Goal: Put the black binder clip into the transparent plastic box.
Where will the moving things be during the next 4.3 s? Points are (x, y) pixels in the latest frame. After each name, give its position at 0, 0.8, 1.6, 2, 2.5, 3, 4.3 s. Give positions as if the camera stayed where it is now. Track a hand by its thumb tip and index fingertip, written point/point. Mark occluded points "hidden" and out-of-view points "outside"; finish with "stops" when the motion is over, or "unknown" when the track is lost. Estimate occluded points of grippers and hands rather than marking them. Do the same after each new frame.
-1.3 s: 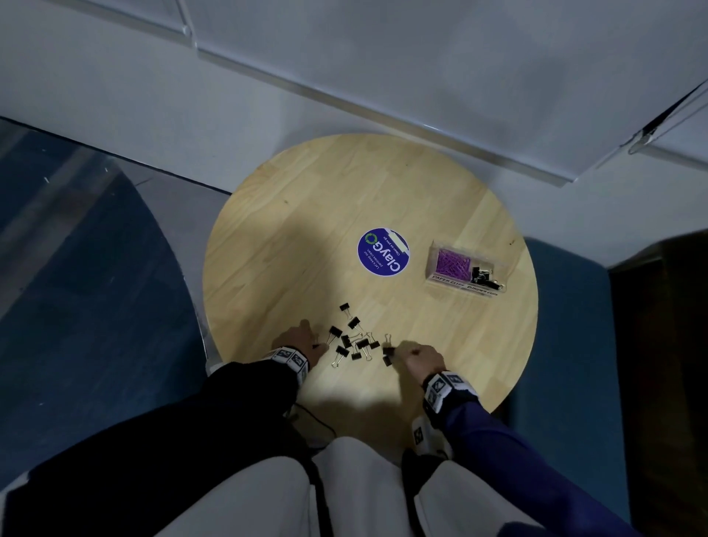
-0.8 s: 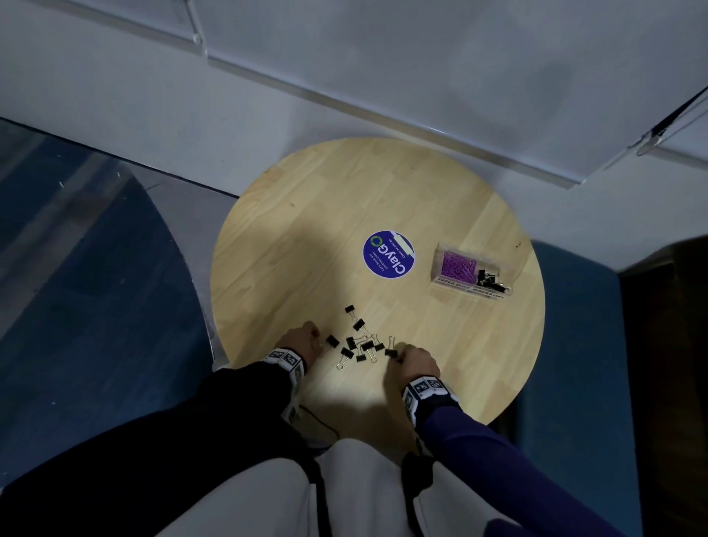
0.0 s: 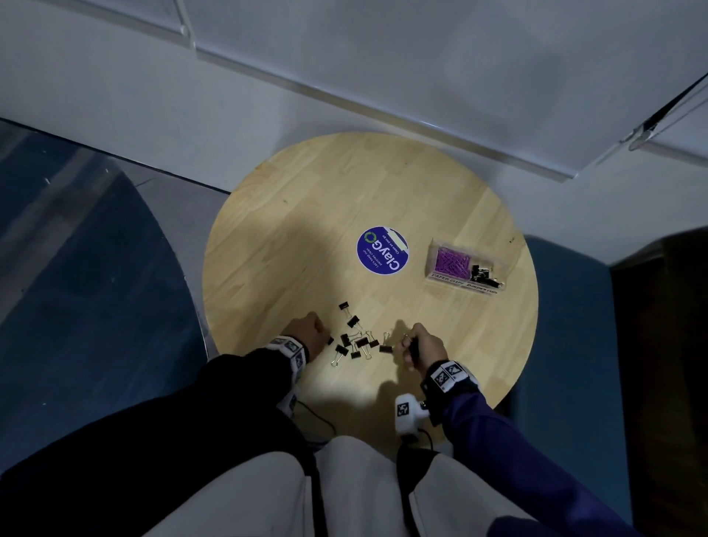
black binder clip: (330, 341) (321, 325) hidden hidden hidden hidden hidden
black binder clip: (342, 350) (342, 350) (342, 350) (342, 350) (342, 350) (342, 350) (326, 336)
black binder clip: (374, 343) (374, 343) (374, 343) (374, 343) (374, 343) hidden (384, 358)
left hand: (325, 328)/(317, 331) (316, 320)/(311, 334) (456, 249)/(444, 262) unknown
right hand: (410, 337)/(405, 346) (380, 351)/(395, 346) (493, 279)/(498, 272) (515, 252)/(501, 264) (472, 259)/(466, 280) (366, 354)/(365, 330) (384, 361)/(376, 345)

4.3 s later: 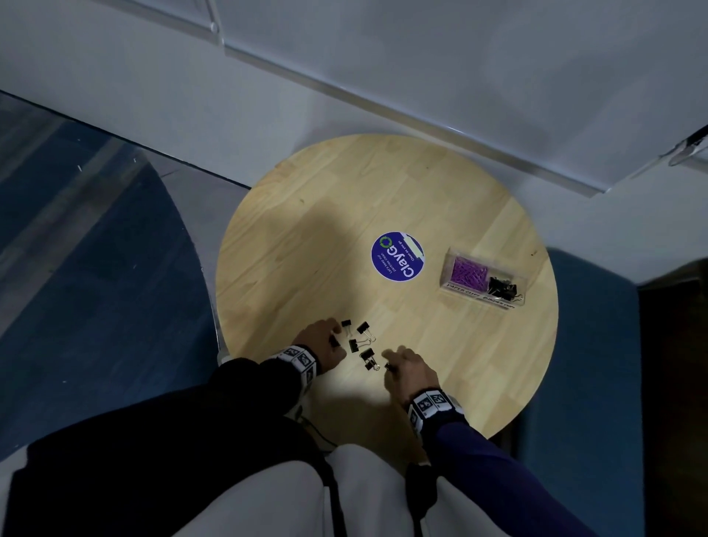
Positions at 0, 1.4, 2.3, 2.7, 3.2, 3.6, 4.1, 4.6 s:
black binder clip: (346, 323) (346, 323) (325, 323) (323, 327) hidden hidden hidden hidden
black binder clip: (363, 328) (363, 328) (362, 326) (380, 349) (432, 365) hidden hidden hidden
black binder clip: (371, 364) (371, 364) (371, 364) (371, 364) (356, 378) hidden hidden hidden
left hand: (341, 348)/(338, 337) (324, 312)/(318, 328) (336, 328)/(335, 310) (327, 329)/(321, 321) (356, 372)/(339, 362) (367, 381)/(346, 379) (510, 269)/(491, 276) (518, 270)/(510, 277)
right hand: (391, 370)/(384, 354) (376, 354)/(374, 348) (362, 331)/(368, 322) (372, 351)/(382, 349) (434, 360)/(429, 364) (506, 300)/(503, 307) (535, 269)/(519, 280) (544, 263)/(523, 273)

